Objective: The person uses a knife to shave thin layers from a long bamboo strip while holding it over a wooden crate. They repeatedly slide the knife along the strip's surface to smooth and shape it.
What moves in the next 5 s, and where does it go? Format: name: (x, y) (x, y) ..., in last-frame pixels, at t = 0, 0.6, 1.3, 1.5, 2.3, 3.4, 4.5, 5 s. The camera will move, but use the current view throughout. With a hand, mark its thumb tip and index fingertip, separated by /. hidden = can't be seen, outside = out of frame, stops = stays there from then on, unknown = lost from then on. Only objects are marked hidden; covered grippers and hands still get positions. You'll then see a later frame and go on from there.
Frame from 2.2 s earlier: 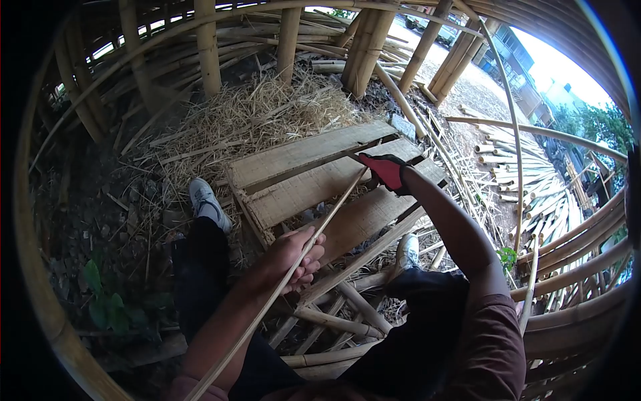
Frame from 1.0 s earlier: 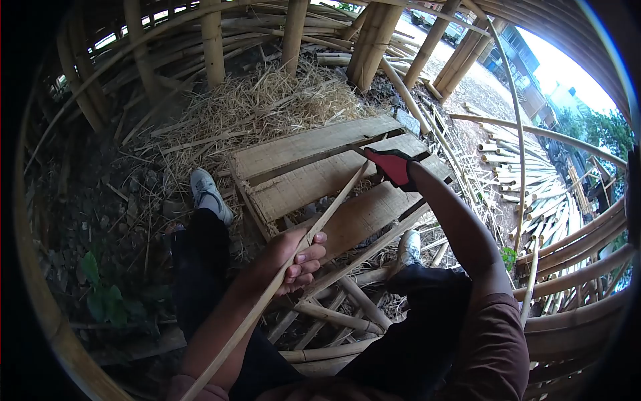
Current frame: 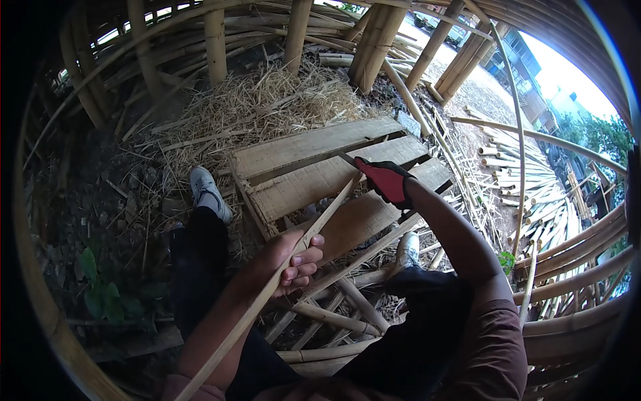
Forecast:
long bamboo strip: (279, 273) (282, 271) (290, 271) (293, 273) (295, 272) (292, 273) (287, 273) (287, 272)
small knife: (358, 163) (357, 164) (350, 174) (363, 162) (360, 164) (364, 171) (350, 173) (341, 184)
right hand: (357, 158)/(369, 182) (355, 158)/(367, 181) (350, 172)/(363, 194) (364, 159)/(375, 180) (361, 159)/(373, 184) (366, 171)/(374, 194) (353, 170)/(365, 196) (345, 180)/(361, 208)

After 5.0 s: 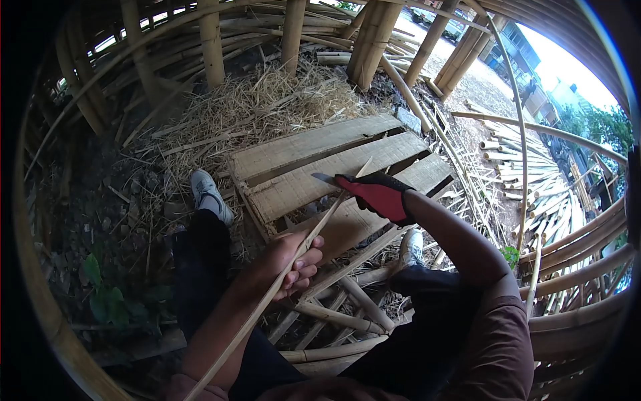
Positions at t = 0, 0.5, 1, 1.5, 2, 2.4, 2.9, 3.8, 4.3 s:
small knife: (338, 182) (351, 171) (350, 170) (349, 171) (338, 176) (345, 172) (333, 179) (329, 199) (363, 174)
right hand: (342, 179)/(359, 206) (355, 169)/(362, 193) (352, 167)/(363, 193) (354, 168)/(367, 194) (342, 169)/(353, 195) (350, 174)/(356, 194) (338, 179)/(343, 197) (338, 195)/(354, 225) (367, 164)/(375, 191)

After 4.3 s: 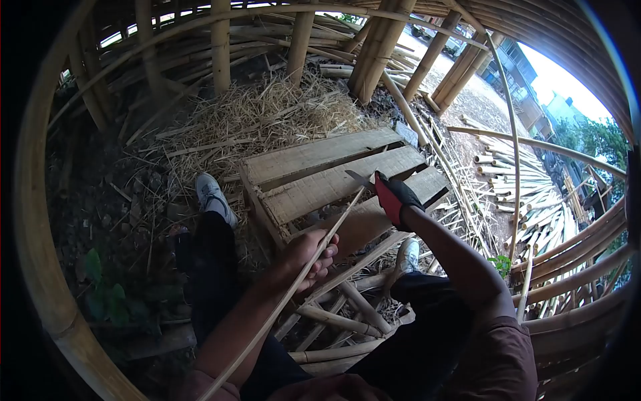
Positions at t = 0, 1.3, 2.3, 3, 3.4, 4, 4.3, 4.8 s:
small knife: (369, 183) (340, 205) (336, 205) (338, 217) (378, 200) (364, 194) (344, 218) (361, 214)
right hand: (373, 174)/(379, 200) (354, 188)/(363, 220) (352, 207)/(351, 233) (326, 232)/(332, 226) (364, 226)/(360, 224) (372, 203)/(370, 198) (357, 230)/(349, 225) (373, 220)/(360, 217)

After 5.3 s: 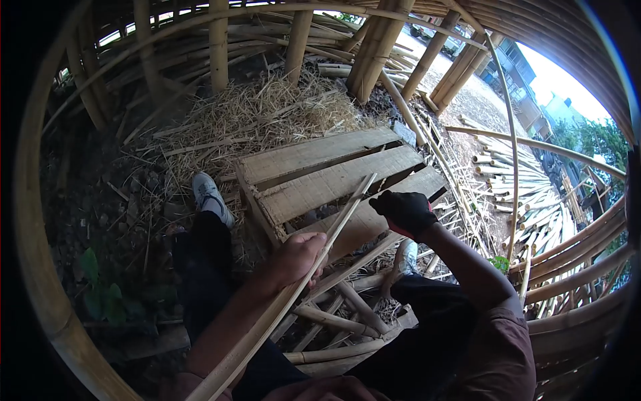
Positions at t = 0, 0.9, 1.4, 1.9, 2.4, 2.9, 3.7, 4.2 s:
long bamboo strip: (292, 288) (298, 295) (299, 297) (302, 298) (304, 297) (279, 273) (261, 267) (253, 261)
small knife: (373, 200) (356, 225) (381, 202) (400, 201) (403, 198) (396, 183) (367, 184) (383, 205)
left hand: (325, 233)/(326, 249) (326, 240)/(329, 258) (329, 241)/(332, 260) (332, 243)/(333, 263) (335, 244)/(336, 265) (307, 219)/(315, 233) (296, 232)/(303, 226) (284, 228)/(292, 219)
right hand: (380, 208)/(374, 204) (366, 226)/(371, 225) (386, 206)/(388, 205) (403, 203)/(404, 202) (407, 202)/(408, 198) (400, 189)/(405, 185) (382, 198)/(368, 177) (400, 221)/(389, 200)

